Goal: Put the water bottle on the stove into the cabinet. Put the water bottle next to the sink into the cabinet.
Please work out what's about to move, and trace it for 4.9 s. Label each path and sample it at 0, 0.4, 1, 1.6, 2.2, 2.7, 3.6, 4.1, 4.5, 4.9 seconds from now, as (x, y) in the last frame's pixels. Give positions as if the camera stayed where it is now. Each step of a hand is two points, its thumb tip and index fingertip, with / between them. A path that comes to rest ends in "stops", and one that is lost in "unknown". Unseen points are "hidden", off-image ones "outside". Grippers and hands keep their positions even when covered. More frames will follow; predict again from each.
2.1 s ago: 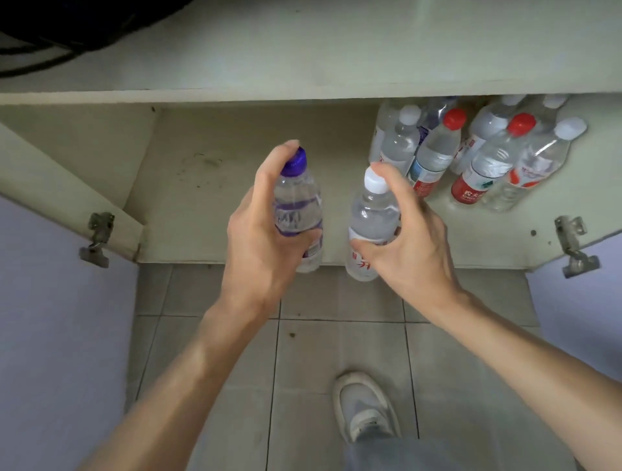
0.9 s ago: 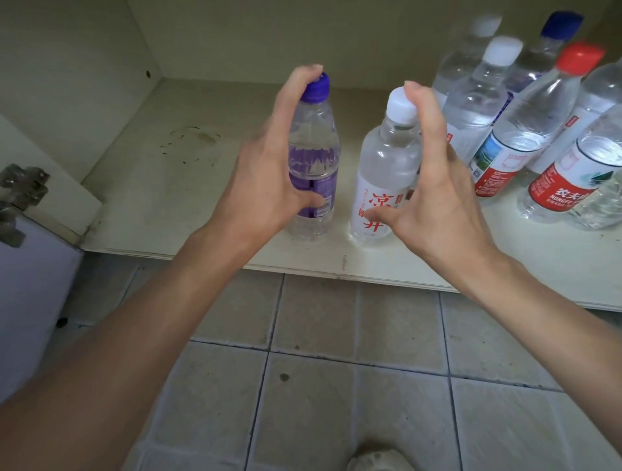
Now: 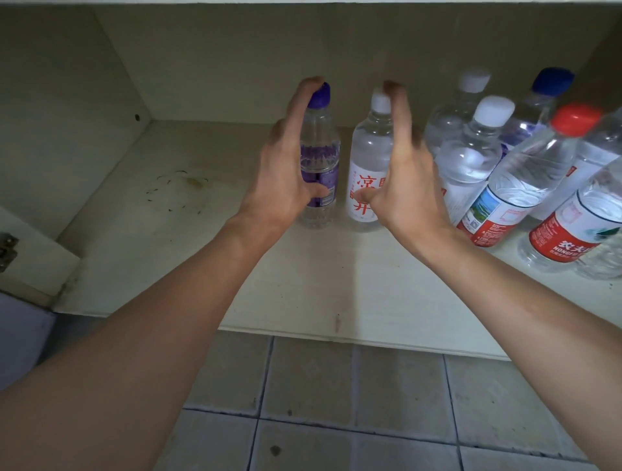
purple-capped water bottle: (319, 158) (320, 143) (321, 138) (317, 148) stops
white-capped water bottle with white label: (370, 163) (367, 147) (367, 147) (380, 153) stops
left hand: (327, 185)/(321, 89) (332, 162)/(320, 77) (338, 177)/(308, 69) (302, 235)/(275, 214) unknown
right hand: (359, 194)/(395, 81) (358, 178)/(394, 67) (360, 178)/(409, 74) (341, 233)/(352, 218) unknown

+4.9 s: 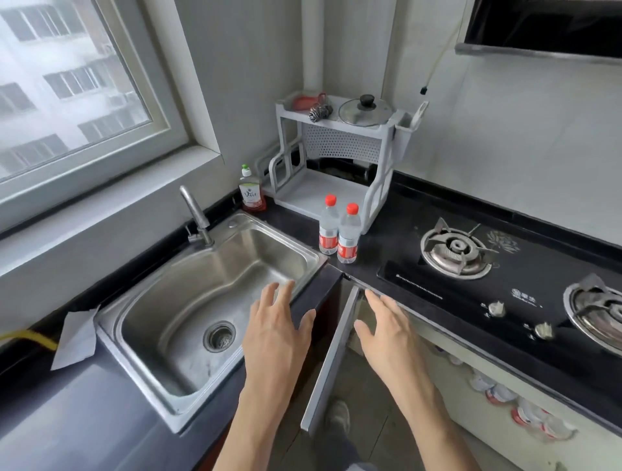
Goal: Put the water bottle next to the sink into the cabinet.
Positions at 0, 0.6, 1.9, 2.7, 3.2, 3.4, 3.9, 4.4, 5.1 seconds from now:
red-capped water bottle with red label: (328, 226) (328, 226) (332, 222) (319, 292) (369, 418) outside outside outside outside
red-capped water bottle with red label: (349, 234) (349, 234) (361, 226) (380, 298) (449, 450) outside outside outside outside
left hand: (313, 307)/(292, 277) (334, 221)/(325, 195) (338, 225)/(334, 193) (329, 295)/(315, 246) (386, 432)/(380, 352) outside/(459, 414) outside outside outside
right hand: (361, 316)/(374, 282) (351, 234)/(358, 208) (353, 219)/(377, 198) (364, 296)/(405, 258) (425, 451)/(508, 410) outside outside outside outside

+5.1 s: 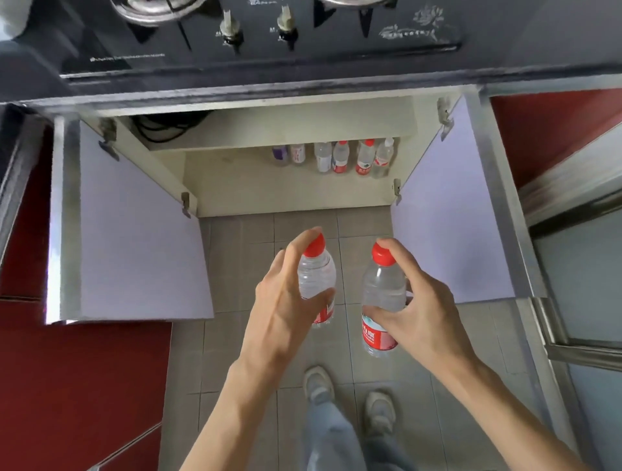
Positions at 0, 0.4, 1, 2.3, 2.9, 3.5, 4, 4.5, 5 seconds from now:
red-capped water bottle with red label: (317, 281) (296, 248) (289, 207) (283, 179) (282, 162) (281, 161) (281, 162) (282, 170) (282, 162)
red-capped water bottle with red label: (383, 299) (344, 264) (319, 221) (307, 176) (299, 156) stops
left hand: (326, 294)/(319, 234) (307, 261)/(299, 219) (295, 215)/(288, 188) (287, 185)/(280, 155) (286, 168)/(278, 139) (288, 164)/(279, 137) (289, 163)/(279, 137) (286, 173)/(273, 152) (286, 219)/(271, 216)
right hand: (363, 311)/(377, 241) (333, 271)/(337, 224) (313, 226)/(317, 195) (305, 188)/(306, 159) (297, 167)/(299, 136) (296, 162)/(299, 134) (295, 160)/(299, 134) (299, 187)/(303, 169) (290, 218)/(299, 220)

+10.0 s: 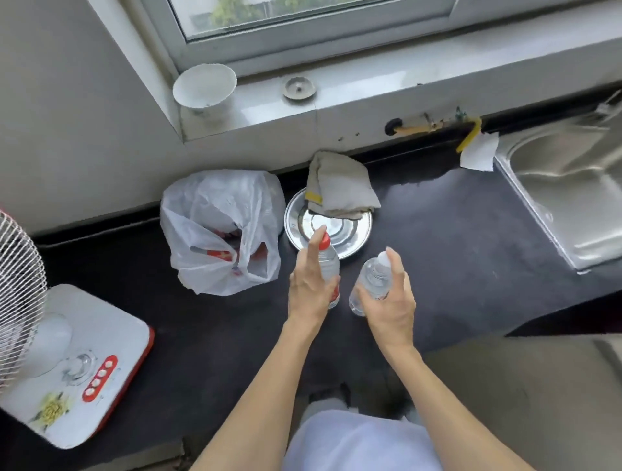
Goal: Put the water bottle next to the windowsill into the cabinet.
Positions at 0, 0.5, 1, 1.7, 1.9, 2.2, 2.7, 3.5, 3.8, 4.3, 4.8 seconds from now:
red-capped water bottle with red label: (328, 270) (454, 290) outside outside hidden outside outside outside outside outside outside
white-capped water bottle with white label: (371, 284) (505, 350) outside outside outside outside outside outside outside outside outside
left hand: (332, 274)/(323, 226) (457, 307)/(480, 243) outside unknown
right hand: (362, 287)/(390, 249) (490, 353)/(566, 321) outside unknown

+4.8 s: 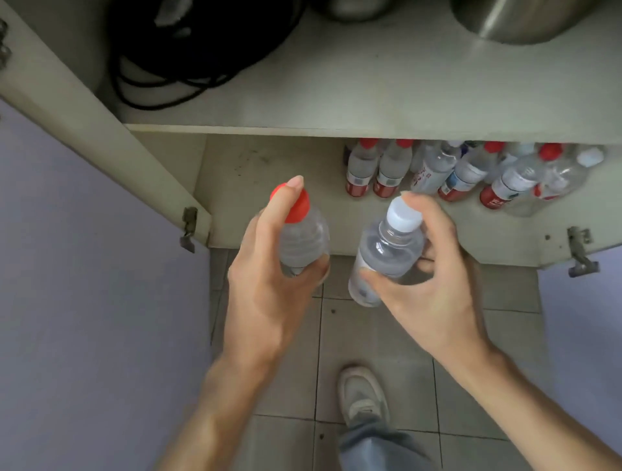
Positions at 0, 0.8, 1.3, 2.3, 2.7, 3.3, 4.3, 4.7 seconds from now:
red-capped water bottle with red label: (302, 236) (308, 221) (324, 180) (327, 164) (311, 196) stops
white-capped water bottle with white label: (387, 253) (362, 225) (367, 220) (366, 221) (362, 223) (332, 197) (323, 164) (324, 166)
left hand: (326, 262)/(300, 184) (318, 210)/(304, 166) (332, 172)/(318, 125) (333, 154)/(319, 103) (309, 189)/(291, 157) (283, 214)/(260, 185) (269, 207)/(247, 178) (277, 208)/(253, 180)
right hand: (363, 270)/(404, 199) (350, 236)/(368, 199) (352, 237)/(374, 199) (352, 237)/(372, 199) (345, 232)/(369, 193) (320, 200)/(339, 159) (315, 167)/(334, 118) (322, 168)/(344, 131)

